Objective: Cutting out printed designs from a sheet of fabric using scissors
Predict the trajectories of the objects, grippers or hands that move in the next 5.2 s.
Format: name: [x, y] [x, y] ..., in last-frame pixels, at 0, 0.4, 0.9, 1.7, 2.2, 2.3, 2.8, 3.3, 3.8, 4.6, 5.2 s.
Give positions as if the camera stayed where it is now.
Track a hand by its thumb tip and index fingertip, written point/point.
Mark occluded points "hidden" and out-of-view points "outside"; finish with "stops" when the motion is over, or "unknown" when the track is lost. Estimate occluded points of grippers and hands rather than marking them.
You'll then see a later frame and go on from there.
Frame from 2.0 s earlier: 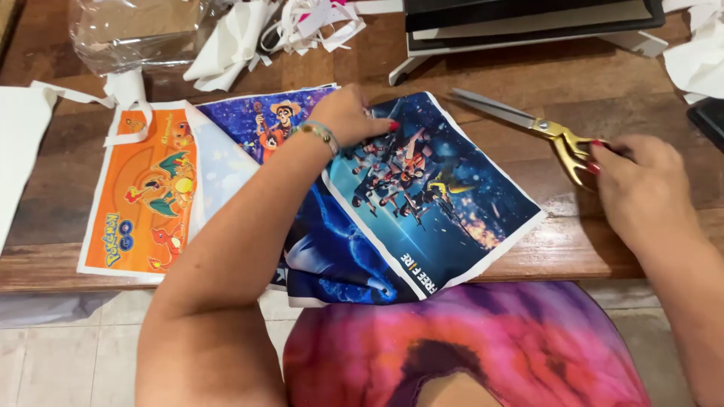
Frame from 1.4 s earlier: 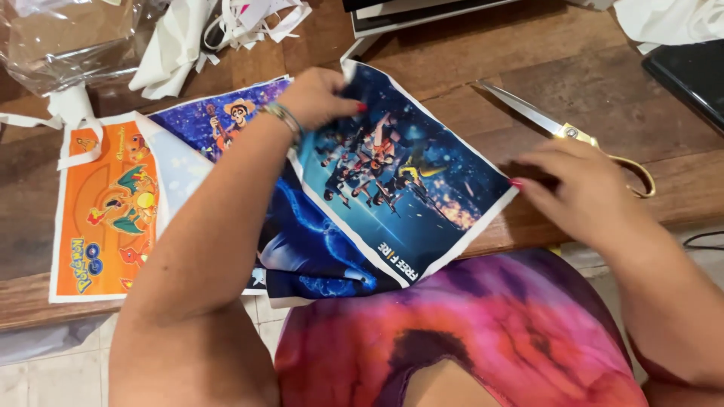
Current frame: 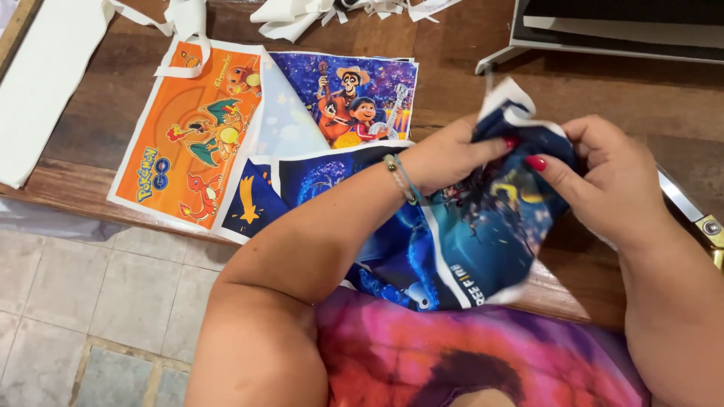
gold-handled scissors: [706, 225] [706, 225] [706, 225] [706, 225] [706, 225] [704, 227] [706, 244] [692, 292] [555, 159] [549, 181] [553, 181]
fabric sheet with printed cartoon and Free Fire panels: [356, 215] [351, 214] [353, 207] [367, 197] [356, 185] [354, 185] [354, 187] [323, 181] [309, 174] [330, 172] [332, 170]
left hand: [512, 145]/[519, 139] [521, 191]/[522, 186] [540, 196]/[528, 208] [527, 213]/[515, 215] [524, 189]/[502, 193] [530, 185]/[506, 188] [530, 168]/[520, 166] [482, 152]/[470, 150] [455, 110]/[465, 100] [471, 121]/[485, 116] [473, 123]/[488, 121]
right hand: [536, 162]/[551, 145] [526, 180]/[537, 170] [532, 164]/[537, 160] [528, 153]/[534, 148] [700, 219]/[707, 200] outside outside outside [603, 217]/[551, 176] [581, 241]/[561, 185] [579, 238]/[557, 191]

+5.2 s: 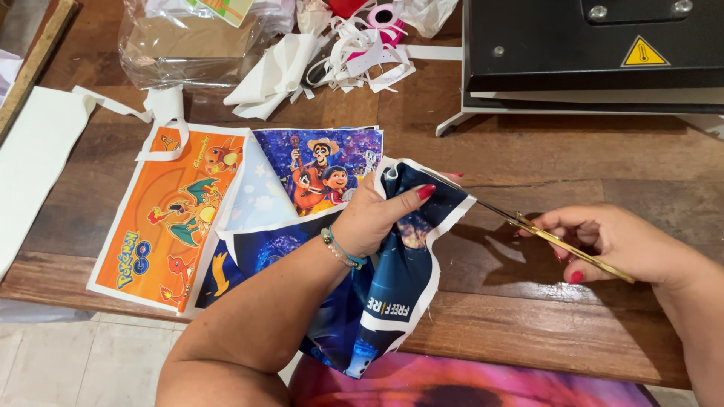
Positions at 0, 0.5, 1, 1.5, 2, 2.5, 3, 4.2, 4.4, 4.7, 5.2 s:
gold-handled scissors: [525, 224] [524, 224] [525, 223] [514, 225] [516, 227] [507, 225] [519, 225] [510, 217] [508, 217] stops
left hand: [433, 190]/[448, 185] [433, 192]/[446, 186] [433, 192]/[449, 187] [441, 205]/[458, 194] [440, 204]/[458, 195] [450, 210]/[471, 197] [431, 212]/[418, 192] [423, 183]/[413, 180] [423, 183]/[420, 180] [425, 187]/[428, 170] [426, 187]/[428, 175]
right hand: [557, 280]/[529, 234] [556, 282]/[531, 237] [562, 280]/[533, 236] [544, 286]/[525, 235] [547, 284]/[526, 241] [537, 286]/[524, 238] [550, 283]/[532, 241] [540, 283]/[531, 233] [536, 283]/[530, 235] [531, 278]/[525, 228] [530, 280]/[524, 232]

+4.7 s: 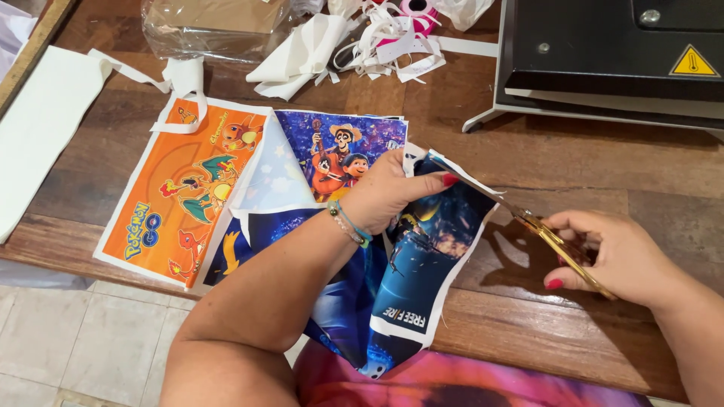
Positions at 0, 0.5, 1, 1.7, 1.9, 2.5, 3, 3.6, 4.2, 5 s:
gold-handled scissors: [525, 217] [524, 218] [531, 220] [529, 222] [532, 222] [538, 224] [529, 226] [523, 226] [526, 226] [535, 227]
left hand: [452, 182]/[456, 165] [454, 182]/[456, 170] [449, 178]/[438, 162] [455, 185]/[447, 172] [453, 183]/[442, 165] [448, 186]/[452, 178] [452, 192]/[453, 182] [454, 195]/[458, 187] [455, 196]/[458, 187] [450, 192]/[446, 191]
right hand: [545, 284]/[542, 232] [544, 285]/[541, 236] [553, 288]/[548, 237] [548, 289]/[544, 241] [548, 287]/[544, 242] [565, 286]/[554, 239] [552, 292]/[545, 241] [547, 291]/[539, 240] [549, 293]/[541, 245] [562, 291]/[548, 244]

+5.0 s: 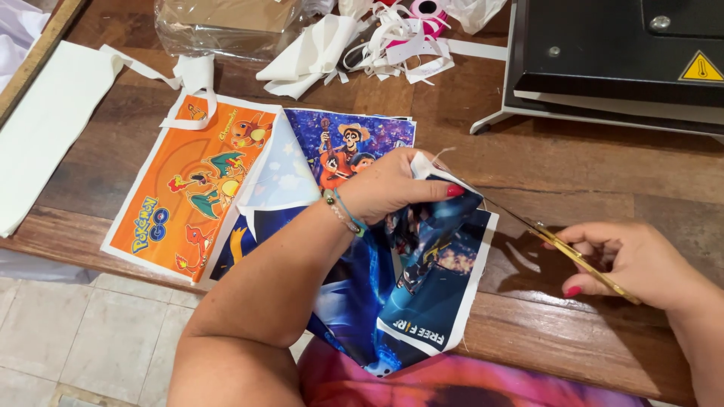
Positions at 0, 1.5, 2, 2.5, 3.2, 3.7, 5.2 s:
left hand: [458, 192]/[453, 191] [452, 207]/[455, 197] [445, 199]/[436, 187] [447, 193]/[437, 183] [447, 196]/[442, 183] [447, 188]/[438, 172] [447, 185]/[456, 166]
right hand: [566, 293]/[552, 246] [567, 298]/[551, 257] [581, 295]/[562, 250] [562, 295]/[555, 249] [555, 294]/[550, 248] [562, 296]/[553, 246] [550, 291]/[544, 238]

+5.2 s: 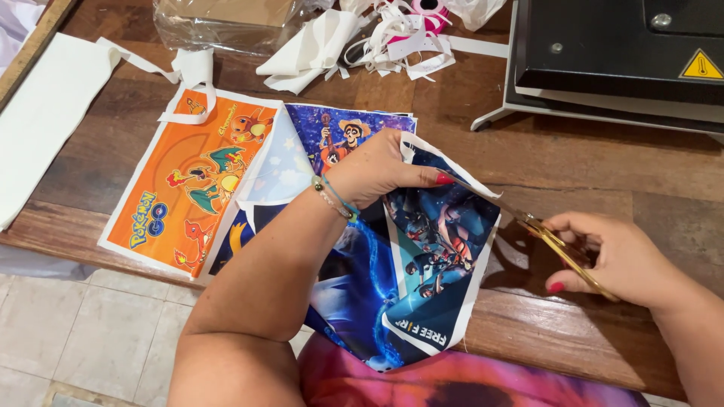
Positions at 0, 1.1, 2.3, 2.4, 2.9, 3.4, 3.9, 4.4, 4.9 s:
gold-handled scissors: [528, 222] [518, 220] [523, 224] [526, 223] [523, 221] [529, 221] [524, 221] [516, 219] [511, 219]
left hand: [449, 182]/[458, 163] [451, 185]/[460, 165] [455, 188]/[458, 180] [452, 180]/[457, 174] [452, 183]/[460, 184] [454, 169]/[424, 182] [454, 179]/[438, 188] [457, 180]/[452, 189] [461, 189]/[464, 193]
right hand: [548, 288]/[542, 236] [532, 284]/[531, 237] [538, 282]/[535, 241] [540, 282]/[535, 240] [537, 286]/[535, 237] [544, 283]/[538, 241] [539, 283]/[537, 239] [528, 283]/[528, 235] [525, 283]/[525, 232]

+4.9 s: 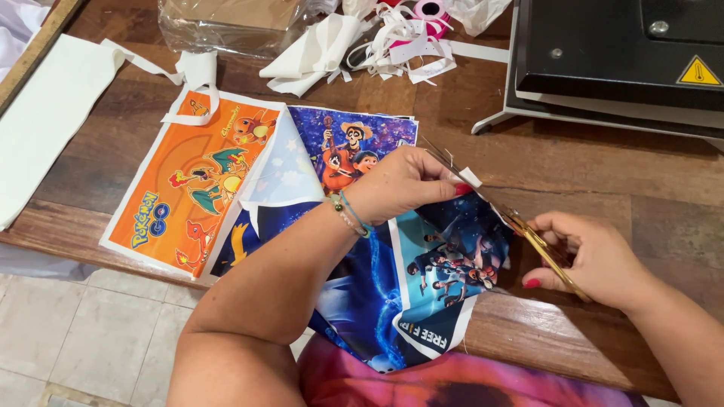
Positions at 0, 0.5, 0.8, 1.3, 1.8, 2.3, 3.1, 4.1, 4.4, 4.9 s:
gold-handled scissors: [512, 220] [512, 221] [547, 217] [628, 209] [640, 195] stops
fabric sheet with printed cartoon and Free Fire panels: [335, 244] [335, 244] [337, 248] [332, 254] [332, 257] [335, 253] [346, 255] [397, 236] [397, 232] [405, 232]
thin white fabric trimming: hidden hidden [464, 191] [464, 191] [465, 192] [533, 216] hidden hidden hidden hidden
left hand: [463, 190]/[466, 194] [468, 198]/[462, 209] [467, 229]/[439, 230] [438, 280]/[433, 279] [430, 295]/[423, 288] [426, 289]/[419, 283] [496, 232]/[505, 198] [385, 170]/[389, 156] [477, 280]/[507, 247] [520, 282]/[546, 235]
right hand: [525, 285]/[526, 234] [524, 284]/[525, 238] [562, 277]/[565, 231] [656, 272]/[663, 212] [499, 202]/[505, 182] [540, 223]/[541, 213] [516, 236]/[508, 226] [624, 190]/[625, 166] [646, 264]/[650, 236] [655, 285]/[689, 244]

